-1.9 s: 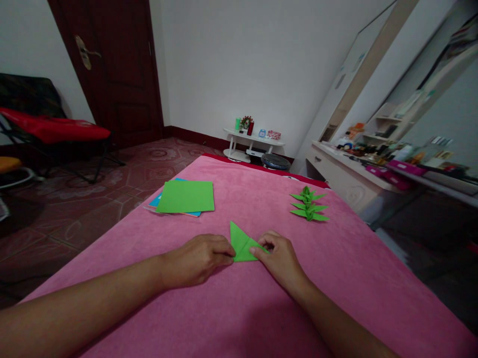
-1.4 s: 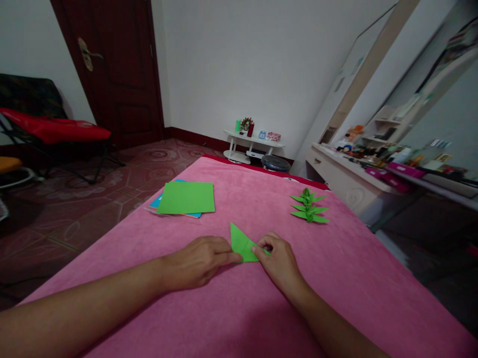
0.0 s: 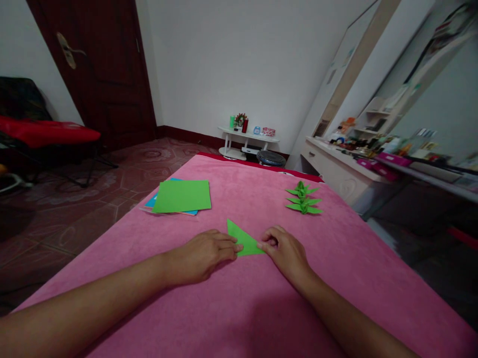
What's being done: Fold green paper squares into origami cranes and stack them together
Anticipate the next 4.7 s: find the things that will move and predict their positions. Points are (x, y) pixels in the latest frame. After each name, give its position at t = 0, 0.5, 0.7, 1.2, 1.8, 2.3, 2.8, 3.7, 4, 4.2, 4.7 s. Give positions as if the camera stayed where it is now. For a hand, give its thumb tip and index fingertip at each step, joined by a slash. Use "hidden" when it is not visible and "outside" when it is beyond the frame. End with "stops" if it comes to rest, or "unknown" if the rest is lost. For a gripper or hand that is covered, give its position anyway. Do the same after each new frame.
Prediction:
folded green origami paper: (243, 242) (246, 242) (245, 239) (244, 242) (238, 235) (257, 192) (271, 214) (272, 227) (268, 228) (260, 232) (260, 239)
left hand: (221, 261)/(239, 263) (225, 263)/(238, 262) (224, 264)/(241, 264) (224, 262)/(240, 262) (238, 260)/(237, 257) (251, 199)/(242, 201) (264, 226)/(263, 232) (261, 227)/(251, 237) (256, 219)/(249, 232) (252, 220)/(242, 229) (254, 231)/(257, 236)
right hand: (263, 244)/(265, 243) (203, 313)/(230, 244) (215, 326)/(239, 250) (264, 260)/(261, 248) (252, 243)/(248, 246) (286, 204)/(287, 199) unknown

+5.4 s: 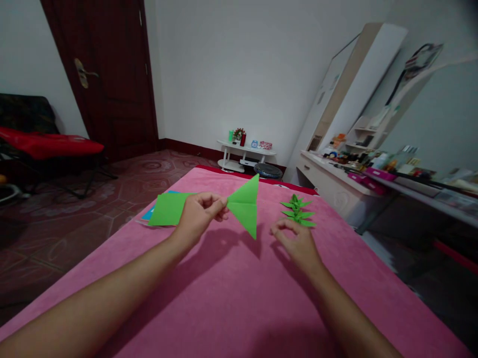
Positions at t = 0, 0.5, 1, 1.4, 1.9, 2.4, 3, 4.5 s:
folded green origami paper: (246, 204) (257, 215) (246, 222) (254, 243) (256, 264) (255, 271) (256, 262) (246, 254)
left hand: (229, 202)/(228, 210) (249, 231)/(249, 238) (251, 238)/(247, 251) (246, 252)/(242, 267) (251, 264)/(244, 278) (252, 270)/(244, 284) (249, 265)/(245, 278) (250, 249)/(243, 264)
right hand: (273, 230)/(272, 231) (260, 228)/(257, 238) (266, 228)/(265, 243) (273, 225)/(266, 233) (261, 241)/(262, 255) (259, 246)/(258, 260) (265, 258)/(251, 247) (263, 231)/(256, 253)

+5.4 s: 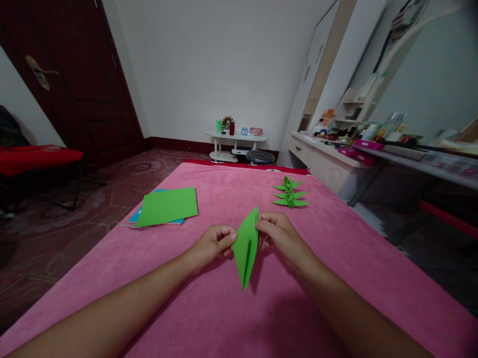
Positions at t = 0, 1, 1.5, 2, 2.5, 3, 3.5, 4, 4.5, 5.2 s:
folded green origami paper: (246, 244) (254, 243) (249, 243) (244, 248) (237, 226) (241, 227) (240, 235) (247, 234) (250, 228) (244, 241)
left hand: (239, 234)/(234, 248) (244, 254)/(253, 225) (234, 246)/(245, 236) (233, 254)/(241, 248) (242, 240)/(240, 246) (242, 241)/(240, 240) (239, 234)/(231, 223) (244, 238)/(242, 225) (248, 242)/(239, 252) (235, 228)/(223, 242)
right hand: (255, 226)/(254, 234) (253, 238)/(247, 242) (252, 234)/(249, 243) (250, 239)/(250, 249) unknown

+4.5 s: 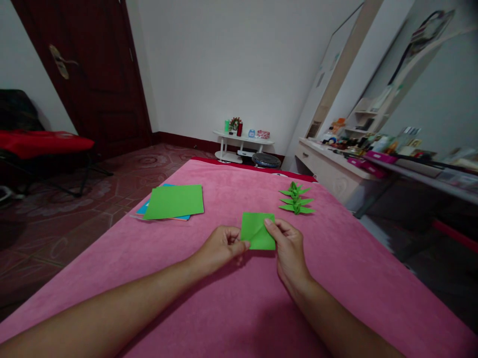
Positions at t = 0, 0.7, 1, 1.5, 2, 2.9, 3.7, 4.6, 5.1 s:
folded green origami paper: (258, 231) (252, 243) (251, 249) (253, 273) (238, 223) (239, 256) (244, 252) (243, 226) (241, 237)
left hand: (256, 245)/(245, 254) (243, 229)/(230, 242) (253, 247)/(244, 252) (253, 276)/(247, 275) (243, 225)/(242, 226) (245, 244)/(248, 245) (233, 237)/(239, 244) (238, 229)/(251, 227) (249, 229)/(240, 214)
right hand: (267, 223)/(265, 229) (258, 230)/(257, 235) (255, 233)/(255, 239) (252, 236)/(256, 251) (246, 235)/(252, 247) (248, 246)/(250, 255) (262, 246)/(261, 254) (258, 228)/(257, 234) (256, 227)/(257, 230)

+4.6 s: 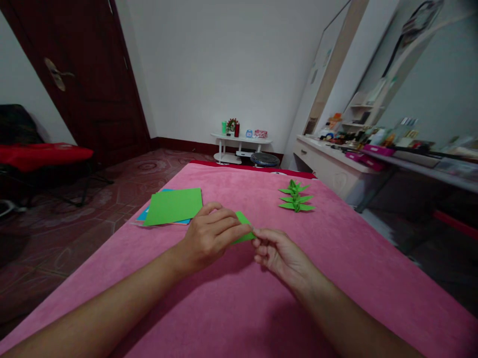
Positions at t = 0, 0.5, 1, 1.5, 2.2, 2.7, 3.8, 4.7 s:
folded green origami paper: (242, 228) (240, 239) (247, 259) (249, 259) (250, 258) (253, 210) (248, 221) (238, 247)
left hand: (237, 231)/(250, 228) (248, 231)/(239, 216) (245, 240)/(250, 243) (237, 242)/(240, 248) (248, 235)/(229, 248) (256, 243)/(255, 235) (225, 211)/(231, 230) (222, 242)/(238, 250)
right hand: (257, 229)/(257, 235) (255, 228)/(257, 231) (254, 241)/(251, 248) (255, 241)/(254, 249) (261, 233)/(264, 240) (263, 221)/(265, 223) (255, 236)/(256, 246) (264, 238)/(253, 238)

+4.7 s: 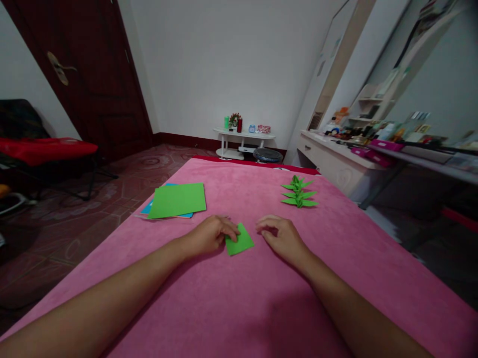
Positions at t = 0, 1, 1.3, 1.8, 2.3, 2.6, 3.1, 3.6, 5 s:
folded green origami paper: (240, 240) (237, 241) (237, 241) (237, 242) (233, 258) (233, 257) (232, 259) stops
left hand: (224, 234)/(240, 243) (230, 256)/(238, 237) (229, 257)/(238, 234) (235, 244)/(238, 249) (226, 276)/(231, 274) (225, 273)/(229, 272) (225, 268)/(227, 270) (222, 268)/(218, 277) (222, 272)/(224, 258)
right hand: (266, 232)/(255, 232) (247, 249)/(242, 243) (248, 249)/(243, 242) (248, 247)/(243, 243) (250, 257)/(243, 255) (252, 256)/(246, 258) (247, 260)/(244, 259) stops

